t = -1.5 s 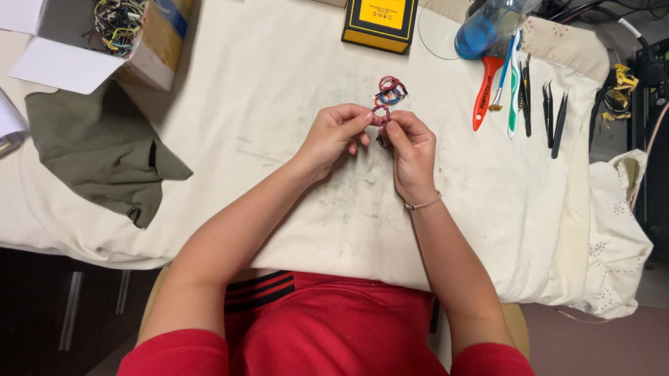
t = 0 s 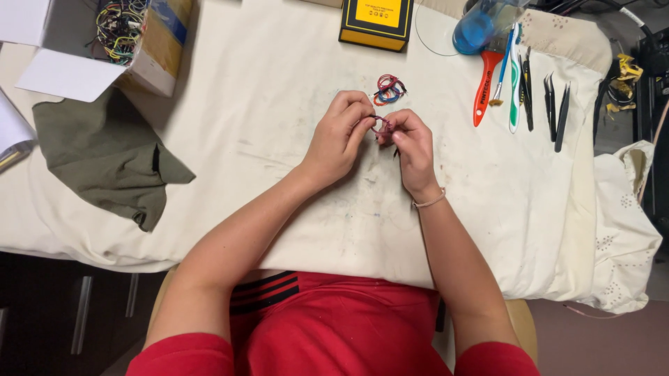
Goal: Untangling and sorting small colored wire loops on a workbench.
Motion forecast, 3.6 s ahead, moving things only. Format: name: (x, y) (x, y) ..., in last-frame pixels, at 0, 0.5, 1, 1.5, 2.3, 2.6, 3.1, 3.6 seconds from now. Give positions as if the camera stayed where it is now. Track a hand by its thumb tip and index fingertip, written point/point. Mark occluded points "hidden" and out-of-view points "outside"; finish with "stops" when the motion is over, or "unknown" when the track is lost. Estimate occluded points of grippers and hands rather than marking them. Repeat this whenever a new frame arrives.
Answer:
dark red jumper wire: (379, 125) (372, 114) (379, 121) (379, 116) (375, 119) (381, 122) (382, 120) (371, 109)
left hand: (372, 116)/(372, 120) (364, 109)/(360, 114) (372, 120)/(372, 123) (366, 113)/(363, 118) (366, 114)/(365, 118) (373, 120)/(375, 123) (375, 121)/(378, 121) (359, 104)/(364, 102)
right hand: (390, 129)/(388, 128) (393, 122)/(388, 123) (382, 123)/(384, 114) (389, 124)/(383, 119) (390, 130)/(389, 113) (384, 123)/(391, 114) (382, 126)/(390, 122) (409, 110)/(412, 115)

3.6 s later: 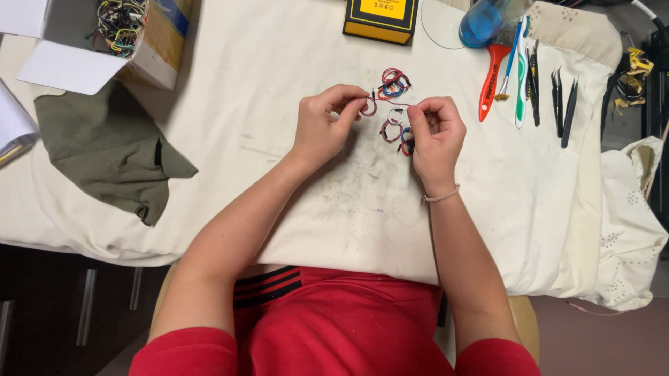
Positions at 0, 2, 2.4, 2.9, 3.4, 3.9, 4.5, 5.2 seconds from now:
white jumper wire: (395, 116) (396, 111) (409, 100) (392, 116) (381, 114) (380, 118) (374, 105) (386, 114)
left hand: (362, 99)/(367, 96) outside (244, 10)/outside (388, 114)/(395, 100) (374, 110)/(384, 107) (382, 117)/(383, 94) (363, 103)/(363, 97) (374, 116)/(379, 109)
right hand: (413, 104)/(416, 110) (405, 111)/(406, 99) (420, 97)/(418, 95) (395, 115)/(405, 106) (388, 119)/(388, 118) (394, 123)/(401, 112) (388, 120)/(394, 101) (387, 121)/(400, 107)

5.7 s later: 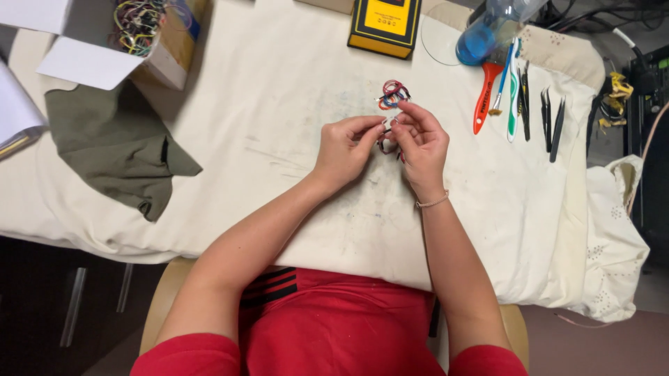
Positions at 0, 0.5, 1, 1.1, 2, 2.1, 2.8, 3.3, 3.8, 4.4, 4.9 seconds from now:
white jumper wire: (387, 126) (388, 128) (377, 123) (382, 122) (377, 113) (376, 111) (383, 122) (389, 130) (377, 136) (386, 131) (376, 131)
left hand: (379, 124)/(384, 117) (381, 131)/(385, 121) (371, 118)/(376, 112) (373, 118)/(376, 113) (360, 111)/(362, 99) (360, 110)/(361, 100) (375, 124)/(377, 112) (377, 125)/(387, 122) (375, 127)/(379, 122) (381, 135)/(387, 121) (366, 116)/(370, 118)
right hand: (390, 123)/(399, 105) (397, 118)/(403, 119) (380, 130)/(382, 115) (380, 129)/(381, 110) (412, 118)/(410, 120) (404, 122)/(403, 122) (391, 132)/(385, 123) (409, 126)/(399, 122) (378, 137)/(381, 130) (388, 129)/(395, 123) (379, 134)/(388, 127)

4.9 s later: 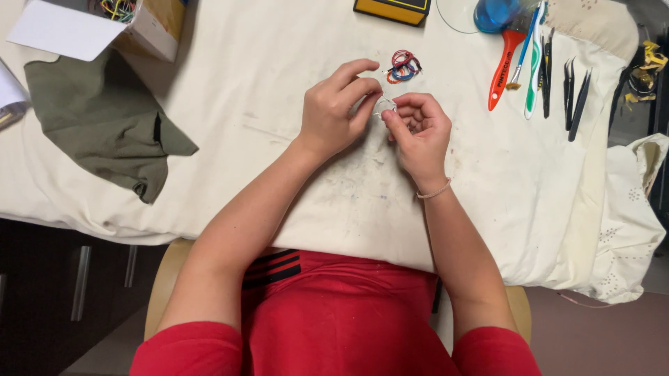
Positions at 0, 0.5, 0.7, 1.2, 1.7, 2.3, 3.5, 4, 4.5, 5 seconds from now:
left hand: (374, 90)/(379, 92) (383, 99)/(385, 96) (384, 97)/(375, 89) (373, 93)/(376, 95) (383, 95)/(384, 97) (381, 91)/(383, 65) (383, 106)/(389, 101) (379, 106)/(375, 108) (376, 94)/(378, 93) (378, 98)/(382, 94)
right hand: (387, 110)/(397, 103) (391, 108)/(394, 97) (394, 105)/(397, 94) (386, 106)/(387, 102) (394, 108)/(397, 113) (407, 103)/(404, 95) (392, 106)/(395, 100) (383, 110)/(388, 107) (381, 102)/(387, 104) (387, 103)/(392, 106)

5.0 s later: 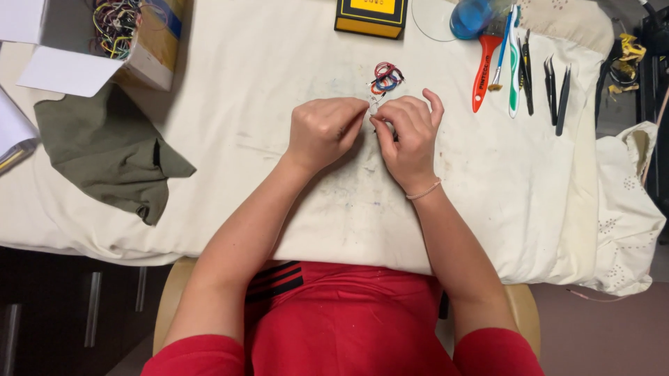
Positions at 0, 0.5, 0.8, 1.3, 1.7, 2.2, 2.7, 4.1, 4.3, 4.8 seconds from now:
white jumper wire: (372, 111) (375, 115) (373, 123) (384, 121) (385, 122) (376, 118) (372, 116) (371, 118) (373, 119) (374, 125)
left hand: (362, 111)/(366, 107) (366, 111)/(373, 108) (364, 113)/(378, 109) (373, 125)/(387, 109) (378, 125)/(383, 120) (369, 110)/(377, 107) (366, 105)/(373, 100) (364, 112)/(372, 110) (363, 112)/(372, 113) (367, 115)/(373, 113)
right hand: (372, 115)/(377, 118) (382, 116)/(381, 111) (379, 120)/(379, 115) (385, 121)/(386, 123) (389, 121)/(387, 124) (388, 113)/(384, 108) (377, 118)/(380, 115) (381, 115)/(380, 113) (378, 117)/(378, 117) (381, 120)/(383, 120)

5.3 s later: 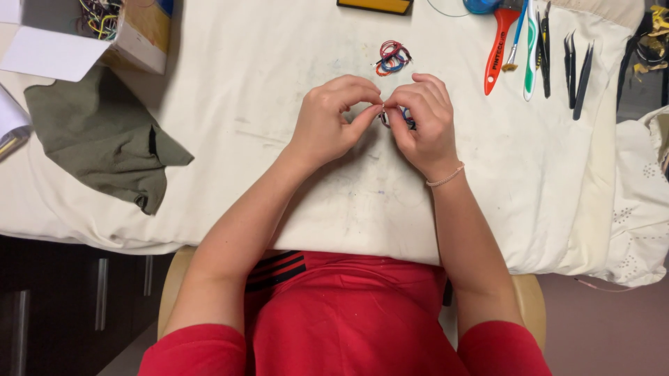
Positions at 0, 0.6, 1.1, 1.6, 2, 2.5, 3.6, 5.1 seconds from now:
white jumper wire: (383, 108) (384, 103) (374, 113) (380, 114) (378, 114) (373, 108) (374, 119) (373, 117)
right hand: (386, 102)/(388, 104) (391, 100)/(392, 102) (379, 109)/(380, 110) (392, 107)/(395, 108) (384, 112)/(385, 113) (382, 105)/(378, 100) (381, 114)/(387, 119) (379, 113)/(380, 117)

